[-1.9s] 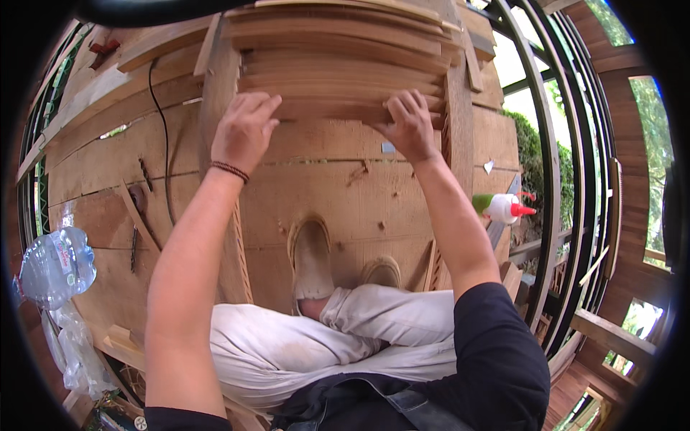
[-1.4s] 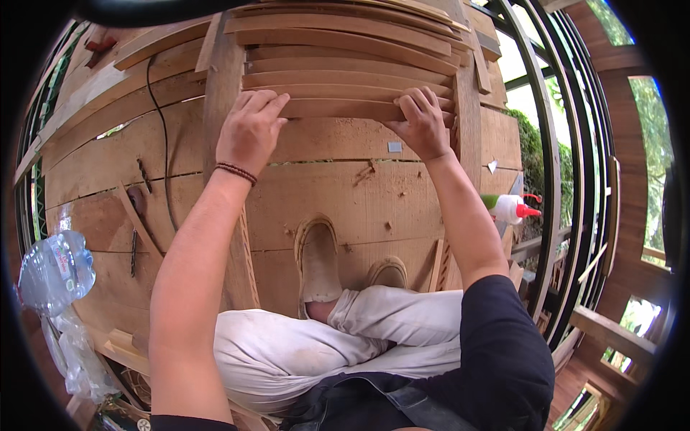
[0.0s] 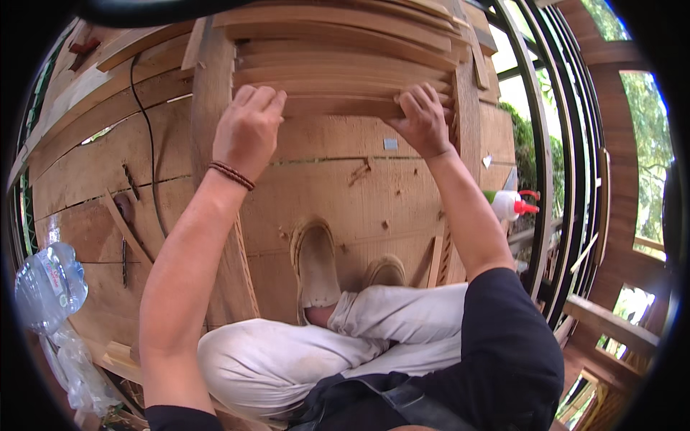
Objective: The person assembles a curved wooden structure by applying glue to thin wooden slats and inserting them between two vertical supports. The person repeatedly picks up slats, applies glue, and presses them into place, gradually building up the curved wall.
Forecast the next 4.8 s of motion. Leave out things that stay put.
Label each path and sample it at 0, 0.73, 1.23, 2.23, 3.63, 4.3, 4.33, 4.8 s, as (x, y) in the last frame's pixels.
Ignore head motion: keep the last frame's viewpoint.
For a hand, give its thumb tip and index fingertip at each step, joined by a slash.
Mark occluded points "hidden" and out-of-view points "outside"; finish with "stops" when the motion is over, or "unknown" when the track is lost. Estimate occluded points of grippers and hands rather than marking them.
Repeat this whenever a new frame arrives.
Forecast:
left hand: (274, 120)/(284, 95) (276, 99)/(294, 120) (260, 87)/(277, 105) (266, 88)/(285, 107) (266, 126)/(236, 117) (241, 176)/(199, 170) stops
right hand: (389, 120)/(401, 108) (406, 96)/(392, 121) (411, 95)/(401, 116) (415, 99)/(404, 121) (408, 189)/(408, 181) (406, 149)/(439, 121) (405, 148)/(440, 122) (410, 146)/(448, 119)

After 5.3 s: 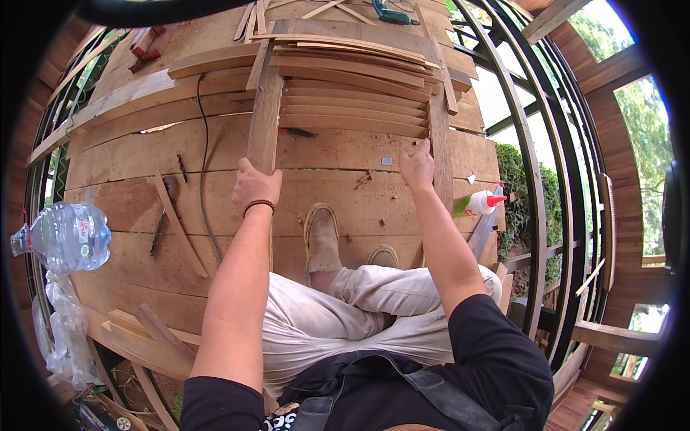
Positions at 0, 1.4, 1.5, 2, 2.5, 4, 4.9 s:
left hand: (275, 172)/(245, 165) (274, 172)/(244, 165) (275, 172)/(245, 165) (274, 173)/(242, 164) (277, 171)/(247, 164) (276, 166)/(246, 160) (355, 76)/(356, 63)
right hand: (405, 153)/(430, 139) (404, 149)/(431, 132) (404, 145)/(429, 129) (403, 150)/(421, 139) (403, 154)/(430, 137) (440, 180)/(465, 161) (422, 174)/(442, 176)

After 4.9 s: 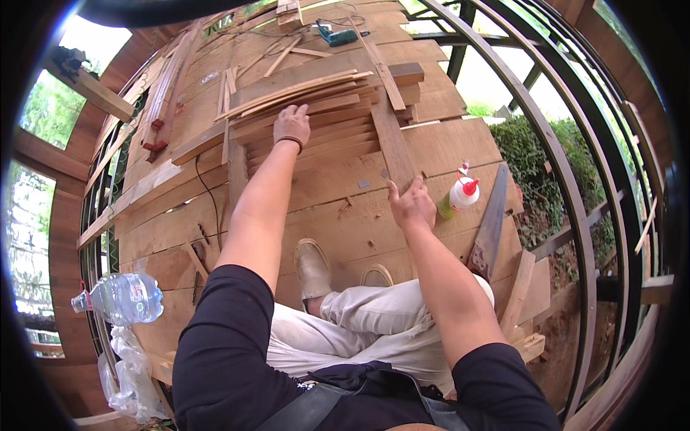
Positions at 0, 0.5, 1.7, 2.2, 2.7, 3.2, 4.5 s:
thin wooden slat: (301, 112) (300, 101) (233, 279) (266, 278) (244, 261) (277, 220) (244, 270)
left hand: (308, 117)/(305, 105) (296, 111)/(296, 107) (205, 251)/(225, 253) (180, 244)/(188, 233) (220, 246)/(252, 240) (182, 258)/(200, 232) (210, 232)/(220, 229)
right hand: (392, 185)/(421, 179) (392, 186)/(420, 180) (296, 338)/(288, 334) (353, 318)/(359, 324) (299, 323)/(302, 305) (306, 323)/(313, 300) (274, 190)/(260, 175)

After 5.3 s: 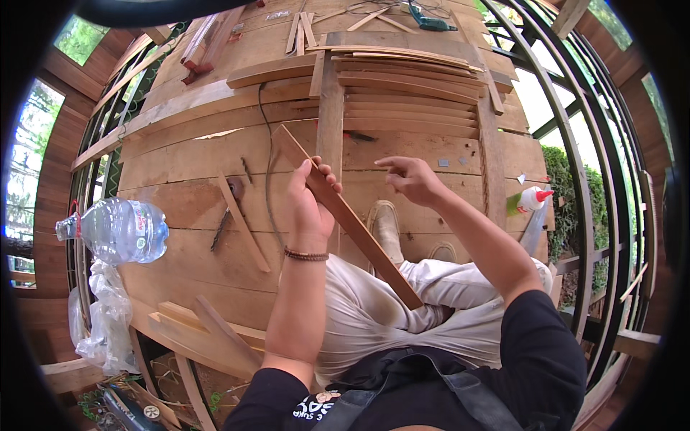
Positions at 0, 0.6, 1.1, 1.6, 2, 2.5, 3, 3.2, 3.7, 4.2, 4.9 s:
thin wooden slat: (349, 218) (349, 213) (351, 210) (350, 210) (351, 209) (358, 214) (350, 215) (367, 200) (413, 222) (431, 327) (435, 239)
left hand: (303, 156)/(314, 155) (306, 160)/(317, 159) (312, 158)/(325, 157) (314, 158)/(326, 157) (315, 157)/(326, 156) (310, 154)/(322, 155) (282, 173)/(294, 169) (274, 170)/(283, 165) (294, 204)/(306, 191) (274, 323)/(276, 291) (423, 234)/(427, 207)
right hand: (384, 175)/(374, 157) (358, 134)/(347, 114) (362, 141)/(352, 119) (352, 135)/(347, 109) (361, 147)/(355, 124) (434, 194)/(417, 186) (417, 268)/(419, 231) (442, 238)/(443, 214) (499, 237)/(506, 223) (515, 325)/(532, 307) (486, 249)/(490, 242)

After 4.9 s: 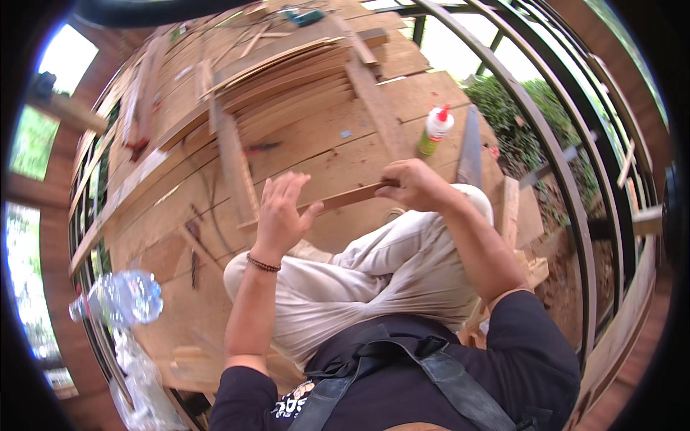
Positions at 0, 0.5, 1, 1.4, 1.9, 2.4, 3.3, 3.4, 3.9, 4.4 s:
thin wooden slat: (323, 205) (253, 167) (244, 180) (245, 180) (276, 205) (310, 205) (341, 226) stops
green and white glue bottle with red nozzle: (434, 131) (434, 131) (453, 133) (461, 68) (414, 108) (431, 104) (443, 102) stops
left hand: (313, 206)/(305, 182) (270, 182)/(271, 180) (240, 179)/(235, 173) (244, 176)/(241, 171) (260, 184)/(284, 185) (301, 194)/(321, 193) (341, 221)/(353, 222) (341, 221)/(354, 223) stops
right hand: (380, 192)/(385, 184) (419, 149)/(418, 139) (442, 136)/(441, 124) (456, 79)/(455, 66) (421, 110)/(422, 92) (437, 104)/(443, 89) (433, 105)/(447, 87) (431, 106)/(446, 86) (426, 107)/(437, 91) (427, 108)/(439, 93)

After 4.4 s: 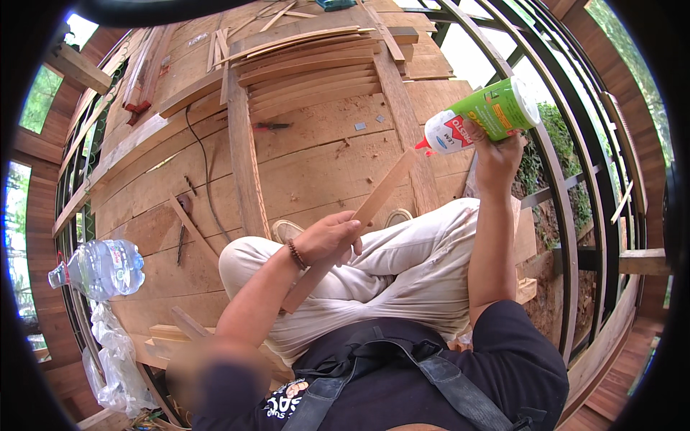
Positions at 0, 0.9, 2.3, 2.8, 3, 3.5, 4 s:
left hand: (357, 222)/(368, 225) (360, 222)/(369, 226) (345, 207)/(362, 214) (362, 222)/(360, 220) (364, 224)/(361, 221) unknown

